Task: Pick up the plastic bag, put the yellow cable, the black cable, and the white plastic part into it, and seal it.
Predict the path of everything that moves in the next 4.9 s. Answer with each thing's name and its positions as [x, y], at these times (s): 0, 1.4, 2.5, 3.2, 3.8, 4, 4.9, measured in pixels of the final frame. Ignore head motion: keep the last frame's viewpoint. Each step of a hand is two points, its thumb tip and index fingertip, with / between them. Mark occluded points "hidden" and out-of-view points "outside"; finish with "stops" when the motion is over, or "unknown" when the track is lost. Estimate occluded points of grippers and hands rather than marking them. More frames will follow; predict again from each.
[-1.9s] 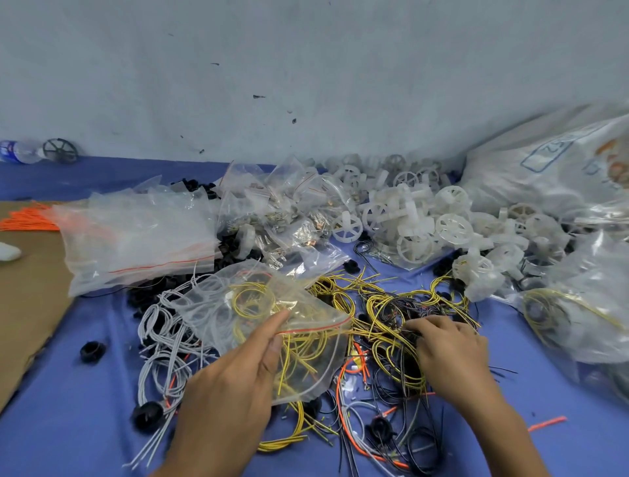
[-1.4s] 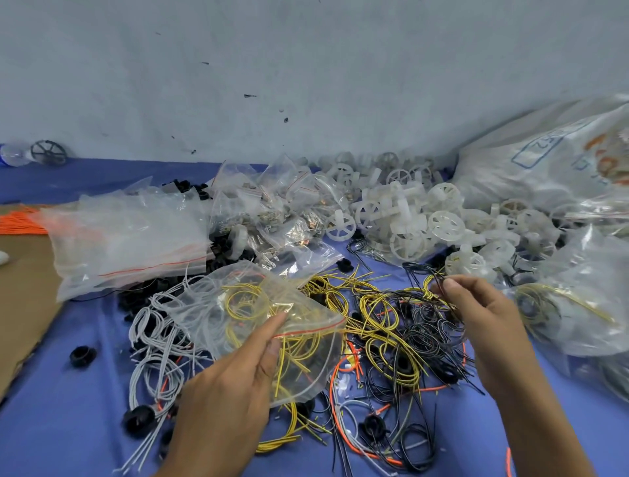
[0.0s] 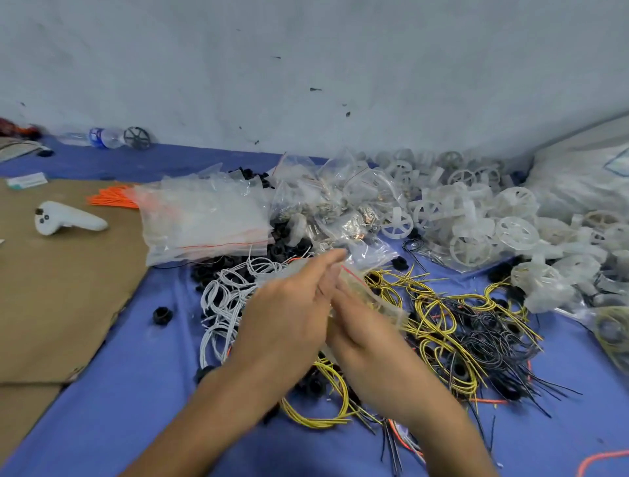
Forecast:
clear zip bag with red seal: [349, 295] [245, 242] [255, 247] [308, 306] [313, 329] [316, 331] [314, 346]
yellow cable coil: hidden [249, 287] [255, 288] [278, 293] [295, 297] [306, 304] [302, 300]
white cable coil: [221, 344] [233, 351] [363, 319] [381, 318] [313, 315] [293, 314] [292, 311]
small clear packet of metal hardware: [364, 256] [364, 256] [364, 256] [364, 256] [364, 256] [364, 256] [362, 221]
left hand: [339, 272]/[357, 248] [190, 161]/[216, 157] [206, 166]/[232, 161] [380, 315]/[389, 285] [351, 382]/[364, 351] [346, 380]/[359, 348] [334, 374]/[346, 355]
right hand: [327, 319]/[309, 284] [244, 369]/[248, 357] [378, 297]/[371, 298] [363, 331]/[348, 316] unknown

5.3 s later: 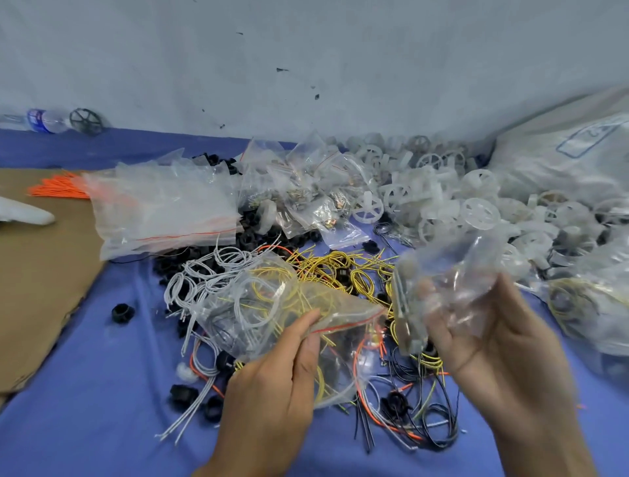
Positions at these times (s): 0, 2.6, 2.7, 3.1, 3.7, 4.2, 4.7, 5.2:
clear zip bag with red seal: [287, 320] [305, 316] [300, 317] [298, 311] [296, 301] [303, 310] [296, 307] [284, 312]
white cable coil: [260, 297] [273, 288] [271, 289] [268, 284] [264, 278] [267, 278] [262, 280] [260, 287]
small clear packet of metal hardware: [447, 290] [281, 310] [278, 317] [276, 315] [273, 312] [277, 316] [269, 311] hidden
white plastic spoked wheel: [479, 214] [439, 410] [396, 422] [352, 368] [287, 286] [287, 287] [286, 287] [288, 292]
white plastic spoked wheel: [437, 229] [437, 229] [437, 229] [437, 229] [437, 229] [431, 236] [443, 377] [281, 333]
left hand: [322, 347]/[324, 301] [346, 361]/[356, 317] [355, 377]/[363, 329] unknown
right hand: [480, 271]/[424, 256] [422, 407]/[401, 387] [389, 431]/[366, 403] unknown

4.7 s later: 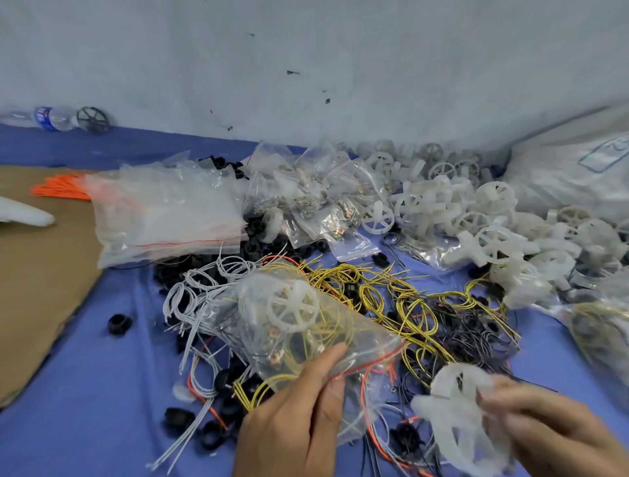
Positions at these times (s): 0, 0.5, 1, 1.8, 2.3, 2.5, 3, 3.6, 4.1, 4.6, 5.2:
clear zip bag with red seal: [303, 334] [290, 339] [283, 328] [278, 333] [276, 331] [273, 328] [270, 324] [273, 327] [284, 335] [298, 261] [330, 310]
white cable coil: [267, 303] [264, 310] [247, 299] [244, 304] [244, 304] [244, 303] [238, 301] [238, 295] [242, 299] hidden hidden
white plastic spoked wheel: [292, 305] [293, 314] [271, 306] [271, 307] [271, 310] [269, 308] [265, 305] [262, 300] [262, 307] [282, 321] [315, 344]
white plastic spoked wheel: [464, 418] [285, 361] [262, 339] [264, 356] [268, 357] [263, 356] [261, 353] [258, 345] [261, 344] [268, 308] [334, 380]
black plastic ring nut: [351, 291] [351, 291] [351, 291] [355, 285] [333, 393] hidden hidden hidden hidden hidden hidden
left hand: [351, 386]/[362, 348] [342, 387]/[355, 352] [325, 389]/[340, 343] [316, 370]/[326, 335] [318, 380]/[324, 335] [317, 368]/[323, 329] [322, 367]/[327, 322] [330, 375]/[341, 337] [351, 473]/[333, 377] [263, 270]/[247, 264] [260, 230]/[264, 224]
right hand: [504, 396]/[467, 376] [309, 379]/[299, 327] [302, 349]/[296, 329] [357, 283]/[357, 273] [331, 399]/[329, 390] [307, 359]/[307, 362] [323, 361]/[314, 355] [355, 263]/[343, 255] [365, 369]/[351, 316] [378, 225]/[362, 215] [436, 218]/[416, 203]

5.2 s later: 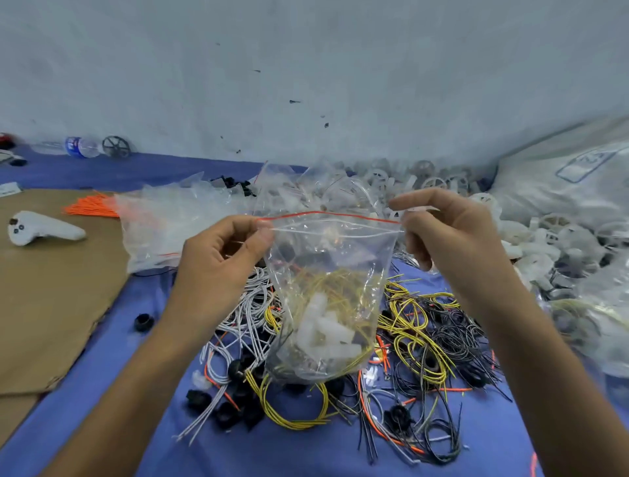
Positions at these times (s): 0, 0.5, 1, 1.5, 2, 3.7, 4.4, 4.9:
clear zip bag with red seal: [326, 295] [325, 312] [323, 321] [327, 313] [331, 311] [344, 323] [486, 362] [575, 387]
black cable coil: [300, 366] [304, 368] [298, 371] [301, 369] [308, 367] [322, 369] hidden hidden
white plastic spoked wheel: [314, 323] [316, 328] [318, 328] [320, 327] [323, 328] [352, 341] hidden hidden
white plastic spoked wheel: [329, 346] [331, 354] [331, 357] [333, 355] [338, 355] [356, 368] hidden hidden
left hand: [269, 232]/[272, 227] [273, 241]/[277, 242] [276, 248]/[280, 244] [271, 251]/[275, 250] [266, 251]/[269, 248] [275, 277]/[270, 273] unknown
right hand: [410, 219]/[393, 208] [280, 239]/[283, 240] [277, 247]/[288, 247] [351, 248]/[354, 253] [403, 245]/[406, 251] [379, 317]/[373, 307] unknown

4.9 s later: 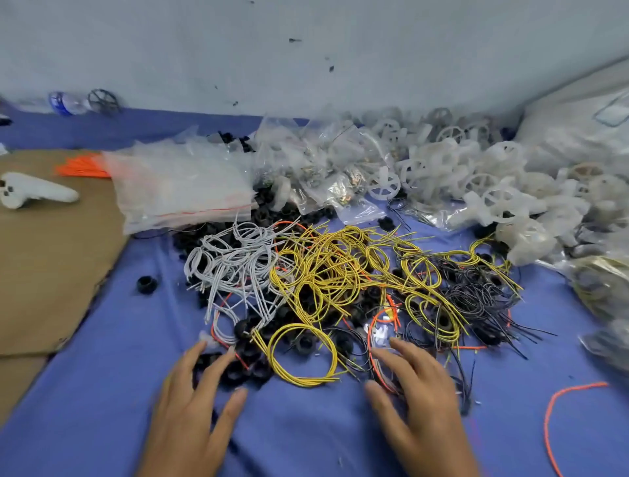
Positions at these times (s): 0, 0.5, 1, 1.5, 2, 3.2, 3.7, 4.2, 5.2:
second clear zip bag with red seal: [182, 187] [182, 187] [182, 187] [186, 175] [180, 193] [279, 287] [277, 280] [274, 268] [233, 249]
yellow cable coil: [421, 270] [421, 270] [421, 270] [421, 270] [421, 270] [421, 270] [421, 270] [421, 270] [448, 234]
left hand: [244, 374]/[230, 355] [235, 272]/[235, 283] [192, 208]/[198, 202] [206, 218]/[203, 218] [204, 224]/[201, 228] [337, 330]/[365, 290] unknown
right hand: [374, 382]/[373, 354] [351, 356]/[347, 319] [363, 346]/[355, 329] [361, 346]/[356, 332] [358, 351]/[355, 334] [316, 336]/[309, 364] unknown

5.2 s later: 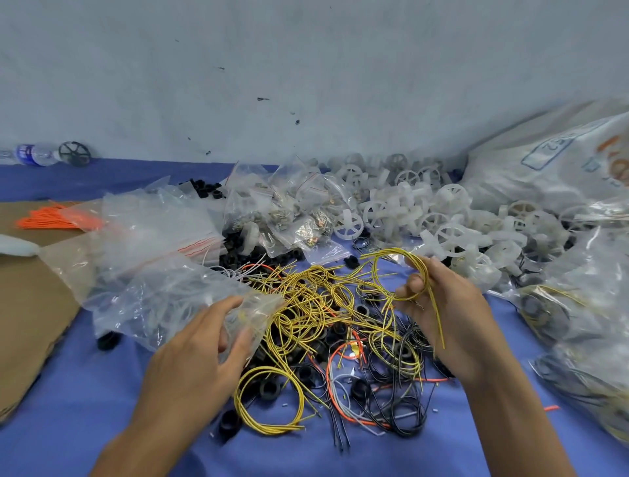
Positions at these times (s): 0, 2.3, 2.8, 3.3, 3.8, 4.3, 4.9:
second clear zip bag with red seal: [192, 305] [182, 348] [197, 353] [210, 358] [232, 358] [237, 359] [225, 360]
yellow cable coil: [398, 275] [141, 343] [165, 348] [187, 352] [208, 356] [210, 358] [199, 361]
white cable coil: hidden [301, 200] [242, 276] [193, 341] [202, 351] [204, 354] [193, 364]
black cable coil: hidden hidden hidden hidden hidden [448, 295] [320, 395]
left hand: [254, 334]/[248, 302] [189, 361]/[208, 313] unknown
right hand: [425, 258]/[404, 264] [301, 178]/[287, 194] unknown

